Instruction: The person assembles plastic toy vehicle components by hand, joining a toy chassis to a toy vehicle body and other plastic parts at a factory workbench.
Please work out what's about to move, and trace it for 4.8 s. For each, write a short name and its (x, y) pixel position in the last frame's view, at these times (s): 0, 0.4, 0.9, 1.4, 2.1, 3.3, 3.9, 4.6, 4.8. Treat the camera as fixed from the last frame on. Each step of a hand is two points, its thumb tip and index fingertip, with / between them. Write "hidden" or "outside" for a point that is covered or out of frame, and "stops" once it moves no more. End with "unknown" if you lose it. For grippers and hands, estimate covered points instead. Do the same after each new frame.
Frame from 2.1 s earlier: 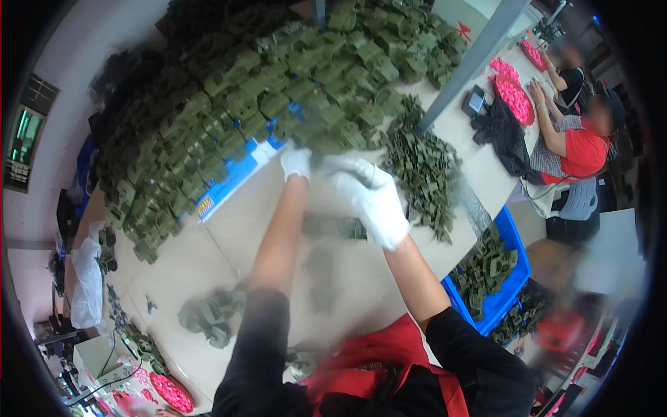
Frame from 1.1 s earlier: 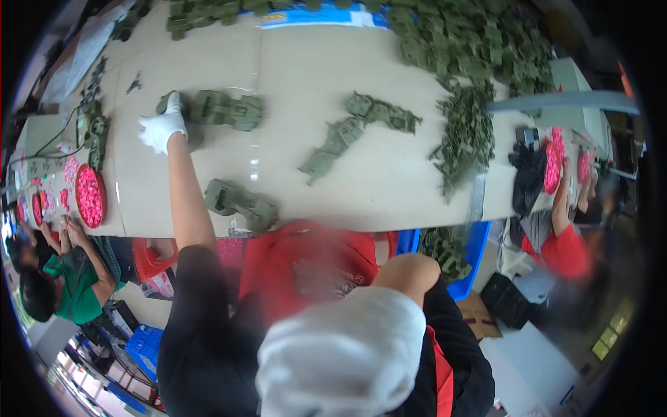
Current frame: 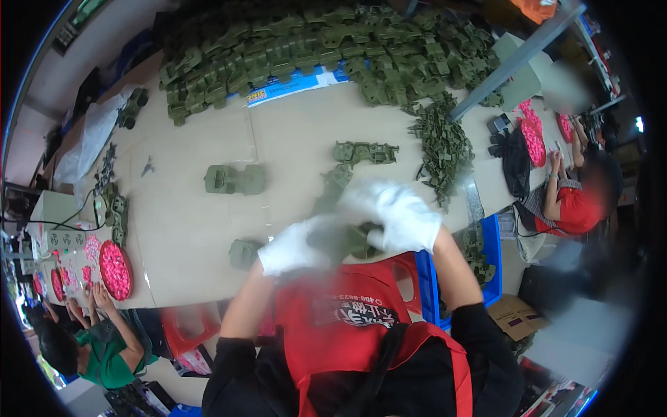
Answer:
green toy vehicle body: (342, 240) (349, 225) (336, 214) (352, 211) (315, 231) (295, 218) (304, 221) (310, 216) (304, 222)
green toy side panel: hidden hidden (359, 207) (382, 194) stops
assembled green toy vehicle: hidden hidden hidden hidden (362, 74) (333, 111) (362, 91) (368, 89) (361, 91)
left hand: (333, 266)/(340, 220) (331, 230)/(312, 203) (320, 250)/(322, 211) (334, 214)/(340, 210) (313, 241)/(315, 234) (296, 225)/(299, 223) (299, 225)/(303, 226) (305, 220)/(310, 222) (303, 227)/(308, 228)
right hand: (366, 230)/(343, 188) (352, 230)/(347, 220) (368, 243)/(358, 228) (416, 169)/(428, 171) (357, 106)/(369, 80) (346, 118)/(352, 113) (367, 84)/(382, 83) (379, 103)/(389, 107) (376, 107)/(387, 107)

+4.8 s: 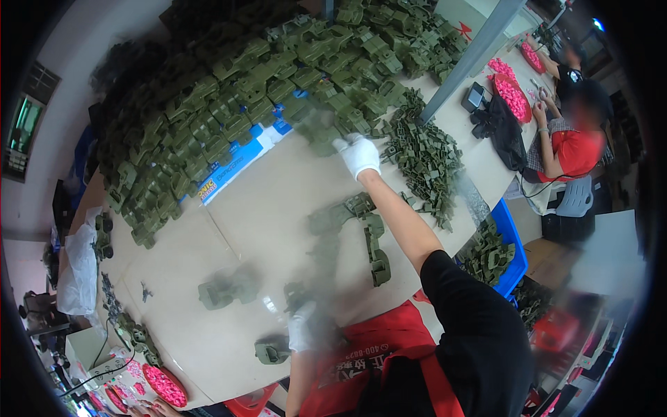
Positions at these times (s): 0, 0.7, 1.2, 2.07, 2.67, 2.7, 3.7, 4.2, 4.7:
green toy vehicle body: (311, 315) (305, 309) (310, 308) (304, 138) (309, 145) (309, 145) (306, 151) (295, 152) (313, 333)
assembled green toy vehicle: hidden (343, 75) (375, 79) (343, 109) (349, 111) (349, 110) (338, 104) (338, 104) hidden
left hand: (311, 306)/(315, 301) (303, 305)/(308, 302) (309, 299)/(312, 293) (301, 132)/(300, 125) (309, 138)/(308, 131) (311, 138)/(309, 130) (312, 139)/(304, 125) (293, 139)/(294, 130) (290, 319)/(303, 303)
right hand: (339, 140)/(351, 133) (334, 93)/(333, 79) (375, 87)/(409, 77) (353, 128)/(368, 123) (376, 135)/(377, 125) (371, 134)/(374, 121) (387, 129)/(400, 116) (396, 213)/(398, 203) (410, 197)/(415, 190)

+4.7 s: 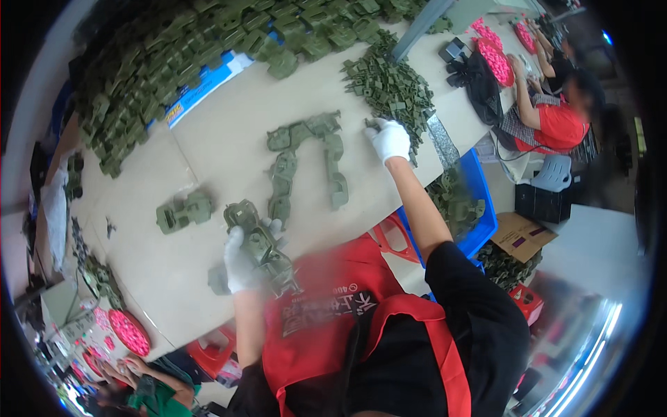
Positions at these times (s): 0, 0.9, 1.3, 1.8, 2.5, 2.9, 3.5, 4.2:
green toy vehicle body: (261, 246) (280, 254) (283, 253) (295, 239) (270, 243) (273, 247) (270, 257) (261, 250)
small green plastic part: (372, 125) (288, 223) (286, 223) hidden hidden hidden hidden hidden
small green plastic part: hidden hidden hidden hidden (384, 133) (311, 269) (306, 269) hidden
left hand: (238, 227)/(253, 214) (256, 248)/(276, 235) (291, 246)/(278, 237) (314, 252)/(298, 225) (267, 245)/(279, 228) (286, 256)/(281, 238) (294, 267)/(287, 251) (273, 258)/(263, 234)
right hand: (375, 128)/(381, 123) (290, 229)/(293, 219) (287, 227)/(294, 220) (335, 189)/(339, 177) (383, 144)/(392, 140) (321, 275)/(312, 261) (313, 271)/(315, 267) (307, 137)/(304, 118)

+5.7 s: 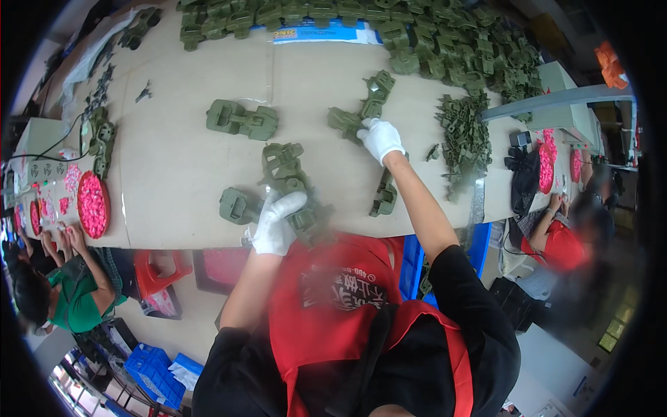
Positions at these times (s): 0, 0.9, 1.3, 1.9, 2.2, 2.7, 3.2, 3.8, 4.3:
green toy vehicle body: (294, 193) (279, 195) (292, 198) (300, 187) (294, 194) (273, 176) (324, 219) (336, 235) (335, 236)
green toy side panel: (376, 95) (376, 95) (376, 99) (304, 181) (298, 191) hidden hidden hidden hidden
green toy side panel: (349, 125) (330, 171) stops
left hand: (298, 198)/(297, 176) (280, 197)/(280, 176) (278, 198)/(292, 181) (269, 207)/(308, 183) (278, 207)/(296, 172) (276, 182)/(284, 152) (318, 244)/(316, 202) (346, 263)/(321, 214) (344, 260)/(327, 211)
right hand: (359, 131)/(363, 123) (403, 124)/(405, 122) (376, 92)/(386, 97) (324, 183)/(317, 165) (315, 191)/(309, 173) (332, 228)/(343, 171) (348, 236)/(343, 192) (359, 252)/(347, 211) (358, 236)/(350, 204)

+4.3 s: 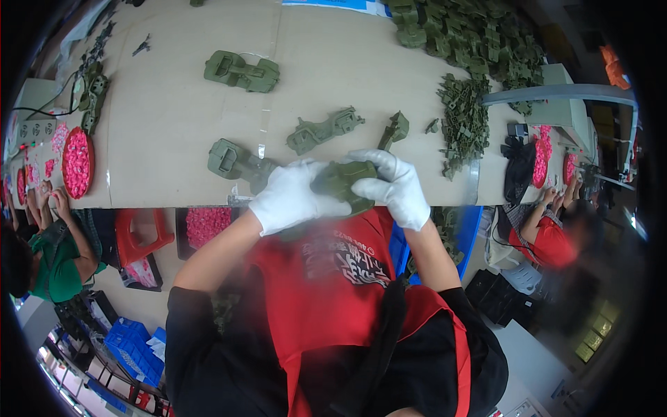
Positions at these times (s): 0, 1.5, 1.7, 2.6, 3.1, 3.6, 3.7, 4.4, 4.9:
green toy vehicle body: (333, 190) (329, 191) (327, 181) (354, 76) (377, 31) (380, 38) (384, 35) (411, 36) hidden
left hand: (341, 216)/(326, 164) (335, 204)/(327, 160) (331, 190)/(328, 147) (328, 71)/(333, 70) (364, 55)/(355, 51) (383, 51)/(367, 37) (384, 50)/(368, 35) (394, 43)/(385, 32) (230, 69)/(213, 45)
right hand: (358, 192)/(352, 158) (330, 231)/(340, 165) (320, 219)/(338, 169) (381, 104)/(387, 68) (378, 47)/(391, 58) (389, 59)/(377, 65) (397, 63)/(399, 70) (416, 59)/(421, 63) (399, 135)/(400, 128)

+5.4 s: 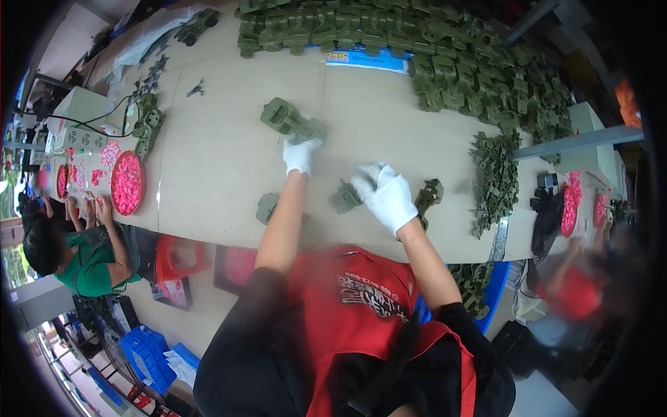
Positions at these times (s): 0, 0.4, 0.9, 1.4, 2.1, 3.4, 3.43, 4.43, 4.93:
green toy vehicle body: (292, 122) (348, 187) (366, 188) (345, 197) (370, 209) (359, 225) (358, 226) (346, 213) (341, 214)
small green plastic part: (463, 187) (463, 187) (463, 187) (445, 190) (401, 196) hidden hidden hidden hidden
small green plastic part: hidden hidden hidden hidden hidden hidden hidden (386, 261) (372, 248)
left hand: (317, 139)/(295, 134) (318, 189)/(334, 169) (384, 215)/(370, 161) (322, 180)/(358, 180) (386, 215)/(381, 177) (373, 222)/(379, 205) (371, 220)/(378, 209) (365, 235)/(364, 210) (362, 238)/(363, 225)
right hand: (359, 177)/(362, 166) (374, 179)/(353, 150) (372, 211)/(381, 183) (434, 161)/(444, 165) (412, 205)/(418, 203) (444, 206)/(447, 208) (460, 206)/(463, 208) (380, 256)/(386, 252) (371, 258)/(374, 258)

